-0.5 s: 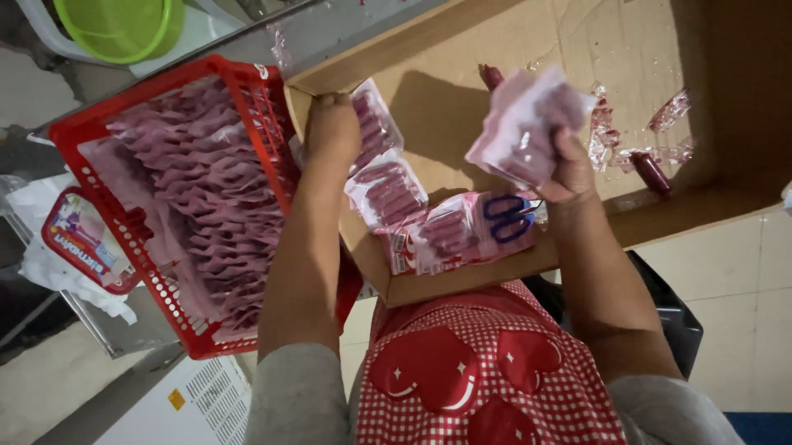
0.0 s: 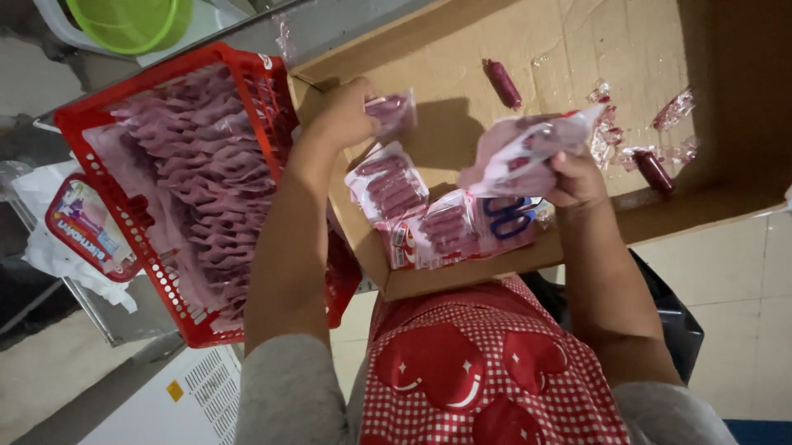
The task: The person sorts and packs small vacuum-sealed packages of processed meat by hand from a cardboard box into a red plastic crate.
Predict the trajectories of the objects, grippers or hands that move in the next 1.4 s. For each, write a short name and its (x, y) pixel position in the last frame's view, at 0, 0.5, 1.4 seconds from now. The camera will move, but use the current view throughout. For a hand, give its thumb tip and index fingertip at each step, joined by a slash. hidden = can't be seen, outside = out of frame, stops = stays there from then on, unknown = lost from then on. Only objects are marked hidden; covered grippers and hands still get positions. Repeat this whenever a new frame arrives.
bunch of pink sausage packs: (530, 155) (493, 124) (578, 135)
pink vacuum-sealed sausage pack: (386, 116) (451, 127) (548, 113)
left hand: (377, 128)/(378, 110) (460, 101)/(461, 104) (374, 180)/(364, 178)
right hand: (549, 161)/(527, 131) (520, 125)/(479, 95) (549, 154)/(511, 151)

